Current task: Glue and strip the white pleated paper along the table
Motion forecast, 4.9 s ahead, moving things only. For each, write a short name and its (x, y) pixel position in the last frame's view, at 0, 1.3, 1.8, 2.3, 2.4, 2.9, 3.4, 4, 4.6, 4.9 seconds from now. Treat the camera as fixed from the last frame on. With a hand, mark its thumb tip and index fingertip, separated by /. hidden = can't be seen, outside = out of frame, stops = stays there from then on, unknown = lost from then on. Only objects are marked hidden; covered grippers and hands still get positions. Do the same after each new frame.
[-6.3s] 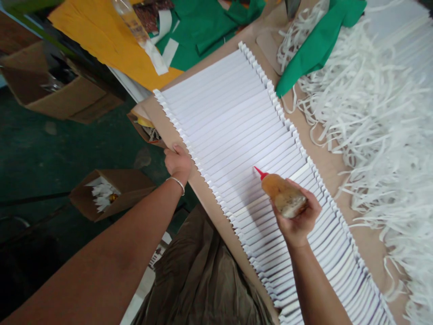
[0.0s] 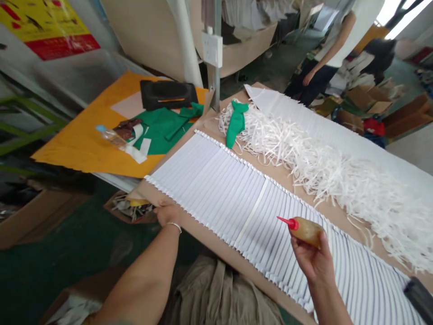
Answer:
amber glue bottle with red nozzle: (306, 231) (262, 161) (260, 164) (254, 177) (252, 182) (239, 201) (248, 191) (259, 160) (250, 173) (242, 187)
right hand: (321, 231)/(311, 222) (264, 158)/(271, 157) (261, 161)/(269, 159) (256, 177)/(263, 173) (253, 181)/(261, 177) (238, 204)/(248, 194) (245, 201)/(256, 183) (260, 157)/(267, 157) (251, 171)/(259, 168) (243, 188)/(252, 182)

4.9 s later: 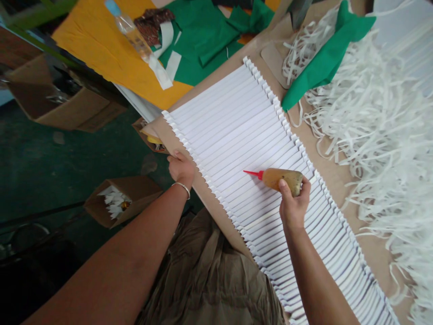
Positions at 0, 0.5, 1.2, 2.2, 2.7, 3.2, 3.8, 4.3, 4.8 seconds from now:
amber glue bottle with red nozzle: (279, 180) (253, 194) (325, 149) (288, 169) (258, 187) (266, 188) (317, 141) (298, 154) (266, 174)
right hand: (282, 183)/(296, 178) (249, 201)/(268, 187) (334, 146)/(341, 148) (293, 170)/(305, 168) (256, 192)/(274, 183) (258, 201)/(280, 184) (324, 139)/(333, 142) (304, 153)/(315, 153) (266, 177)/(282, 171)

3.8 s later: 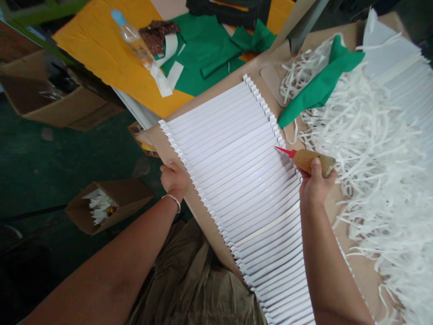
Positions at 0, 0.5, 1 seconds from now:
amber glue bottle with red nozzle: (311, 162) (292, 173) (260, 191)
right hand: (317, 161)/(326, 163) (298, 173)/(308, 173) (260, 194)/(276, 188)

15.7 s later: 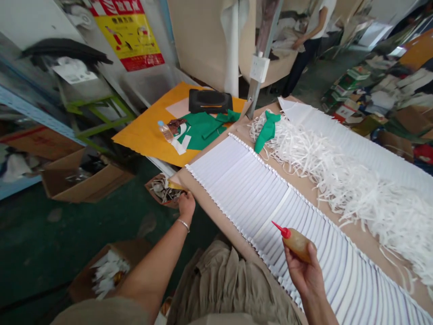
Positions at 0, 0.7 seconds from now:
amber glue bottle with red nozzle: (296, 244) (281, 172)
left hand: (189, 194)/(189, 194) (186, 181)/(185, 188)
right hand: (309, 245)/(304, 238) (285, 170)/(288, 169)

